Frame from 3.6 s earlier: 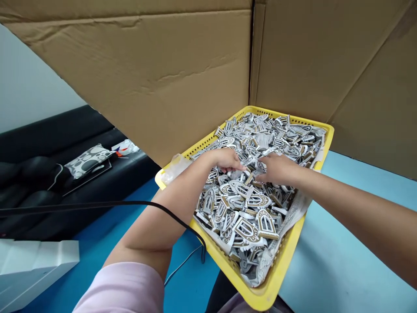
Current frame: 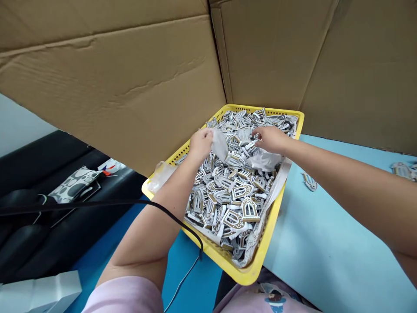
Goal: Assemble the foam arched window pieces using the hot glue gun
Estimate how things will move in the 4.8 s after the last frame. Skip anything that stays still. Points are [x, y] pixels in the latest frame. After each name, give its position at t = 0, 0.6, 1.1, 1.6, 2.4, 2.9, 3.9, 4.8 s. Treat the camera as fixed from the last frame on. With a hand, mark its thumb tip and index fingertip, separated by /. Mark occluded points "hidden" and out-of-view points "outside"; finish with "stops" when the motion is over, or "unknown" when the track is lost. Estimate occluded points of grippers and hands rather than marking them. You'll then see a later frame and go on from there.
translucent plastic bag: [220, 144] [241, 163] [242, 153] [216, 145] [241, 142] [232, 147] [242, 153] [251, 130]
right hand: [251, 145]/[252, 139] [245, 159]/[244, 153] [244, 152]/[251, 150] [256, 151]/[256, 146] [249, 147]/[236, 130] [239, 152]/[239, 135] [241, 135]/[242, 134] [255, 106]/[255, 114]

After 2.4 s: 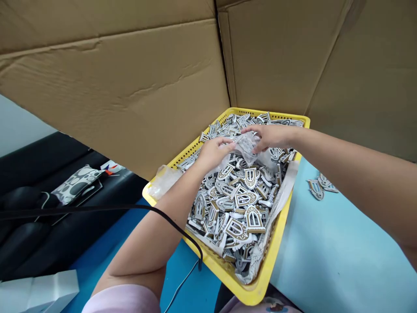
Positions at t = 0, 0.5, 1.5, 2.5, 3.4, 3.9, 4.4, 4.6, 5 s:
translucent plastic bag: [246, 147] [236, 152] [247, 159] [257, 136] [234, 146] [213, 134] [212, 140] [220, 146] [226, 159]
left hand: [237, 145]/[234, 145] [234, 145]/[233, 148] [247, 160]/[247, 157] [236, 155]/[241, 147] [225, 142]/[225, 142] [209, 125]/[210, 127] [201, 126]/[196, 129] [211, 139]/[209, 128] [231, 144]/[231, 147]
right hand: [254, 153]/[241, 135] [243, 157]/[244, 139] [247, 140]/[247, 139] [262, 111]/[261, 119] [240, 149]/[238, 148] [257, 147]/[260, 147] unknown

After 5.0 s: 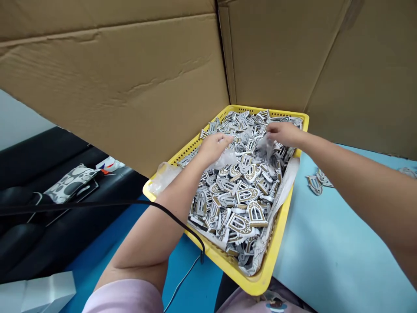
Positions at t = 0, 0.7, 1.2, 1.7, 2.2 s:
translucent plastic bag: [226, 156] [248, 140] [230, 147] [212, 143] [234, 154]
left hand: [232, 141]/[232, 144] [243, 146]/[241, 150] [218, 134]/[217, 133] [202, 135]/[208, 130] [237, 146]/[239, 137]
right hand: [264, 137]/[265, 137] [269, 120]/[266, 122] [258, 155]/[258, 151] [253, 153]/[254, 149] [245, 139]/[251, 140]

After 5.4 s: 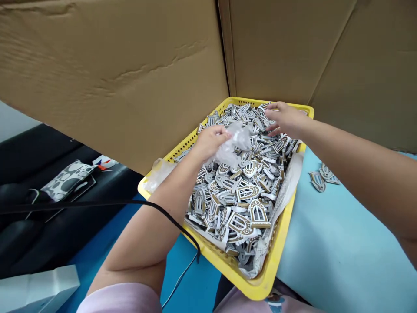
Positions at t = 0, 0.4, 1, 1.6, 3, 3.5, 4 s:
translucent plastic bag: [233, 143] [207, 115] [226, 142] [187, 112] [144, 191] [167, 176] [170, 190]
left hand: [232, 134]/[225, 139] [195, 117]/[181, 118] [226, 138]/[223, 126] [245, 130]/[240, 135] [137, 181]/[141, 172] [156, 188]/[164, 187] [168, 185]/[172, 186]
right hand: [265, 114]/[264, 114] [250, 135]/[250, 129] [245, 127]/[244, 125] [264, 142]/[266, 117] [152, 191]/[154, 180] [165, 203]/[165, 194] [181, 221]/[179, 214]

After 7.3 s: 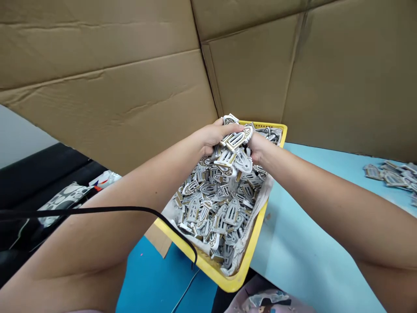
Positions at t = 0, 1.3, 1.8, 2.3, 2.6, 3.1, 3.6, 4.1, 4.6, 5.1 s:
bunch of foam arched window pieces: [235, 143] [325, 178] [308, 179] [307, 179] [313, 181] stops
foam arched window piece: hidden [322, 202] [302, 216] [302, 216] [302, 216] [302, 216] [302, 216] [303, 225] [302, 233] [311, 243]
foam arched window piece: hidden hidden [335, 226] [335, 226] [335, 226] [335, 226] [333, 224] [330, 239] [330, 243] [350, 250]
left hand: [246, 129]/[237, 125] [350, 169]/[332, 152] [322, 167]/[307, 153] [274, 195]/[284, 183] [275, 186]/[274, 178] [294, 193]/[299, 170] outside [312, 240]/[312, 233] [318, 250]/[314, 235] [313, 246]/[312, 233]

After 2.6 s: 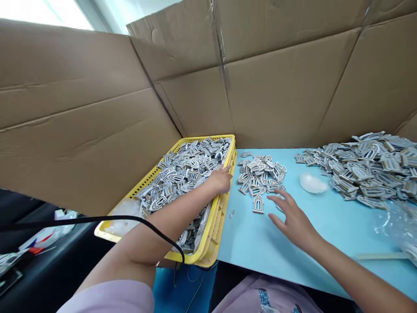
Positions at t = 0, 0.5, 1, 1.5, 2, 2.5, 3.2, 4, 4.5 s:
foam arched window piece: [258, 204] [258, 204] [258, 204] [261, 210] [261, 217] [269, 223] [268, 225] [273, 229] [273, 229]
foam arched window piece: [280, 204] [280, 204] [279, 202] [280, 215] [281, 218] [291, 217] [290, 224] stops
foam arched window piece: hidden hidden hidden hidden hidden hidden [277, 186] [310, 223] [310, 223]
foam arched window piece: hidden hidden hidden hidden hidden hidden hidden [278, 188] [286, 192]
foam arched window piece: hidden hidden hidden hidden hidden hidden hidden [260, 190] [263, 210]
left hand: [232, 185]/[232, 178] [227, 182]/[230, 166] [281, 286]/[286, 271] [266, 219]/[266, 214] [271, 225]/[267, 215] [266, 223]/[266, 214] [273, 228]/[263, 209] [260, 200]/[260, 191] [268, 222]/[261, 209]
right hand: [272, 214]/[268, 198] [290, 266]/[284, 245] [283, 224]/[280, 213] [281, 224]/[283, 216] [282, 223]/[282, 215] [285, 236]/[279, 233] [285, 184]/[287, 179] [290, 201]/[286, 195] [287, 200]/[288, 193]

